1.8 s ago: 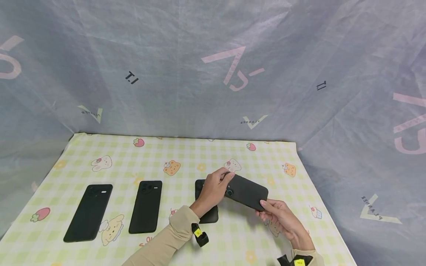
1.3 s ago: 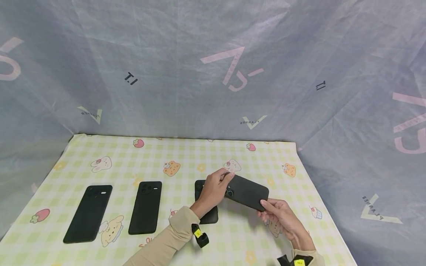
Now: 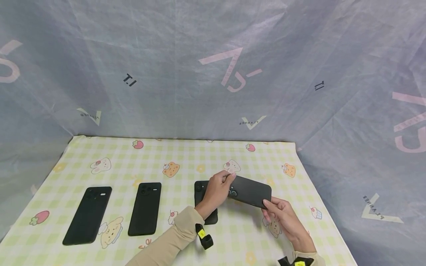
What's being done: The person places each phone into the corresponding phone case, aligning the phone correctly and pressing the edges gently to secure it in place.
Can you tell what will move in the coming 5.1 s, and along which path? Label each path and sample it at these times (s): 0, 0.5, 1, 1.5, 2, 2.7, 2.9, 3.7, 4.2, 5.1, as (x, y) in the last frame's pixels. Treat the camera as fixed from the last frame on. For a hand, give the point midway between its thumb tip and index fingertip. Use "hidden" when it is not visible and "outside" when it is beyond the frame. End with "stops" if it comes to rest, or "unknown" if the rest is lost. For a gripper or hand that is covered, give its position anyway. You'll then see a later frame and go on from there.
left hand: (236, 176) (237, 176) (237, 178) (238, 183) (235, 188) (236, 192) (237, 193) stops
right hand: (263, 204) (264, 206) (265, 205) (268, 202) (268, 202) (266, 194) stops

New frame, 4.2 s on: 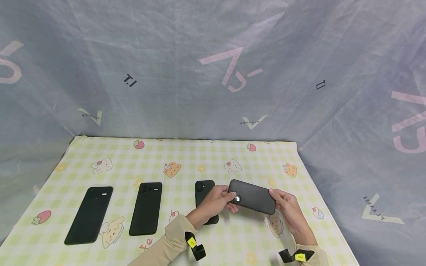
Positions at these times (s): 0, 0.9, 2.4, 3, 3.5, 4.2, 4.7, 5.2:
black phone in black case: (252, 197) (252, 196) (253, 196) (252, 200) (255, 207) (259, 192) (264, 186) (260, 196)
left hand: (239, 196) (239, 195) (239, 193) (239, 189) (246, 191) (254, 191) (258, 187) (258, 201)
right hand: (267, 192) (268, 192) (268, 193) (269, 203) (262, 208) (265, 196) (269, 190) (266, 201)

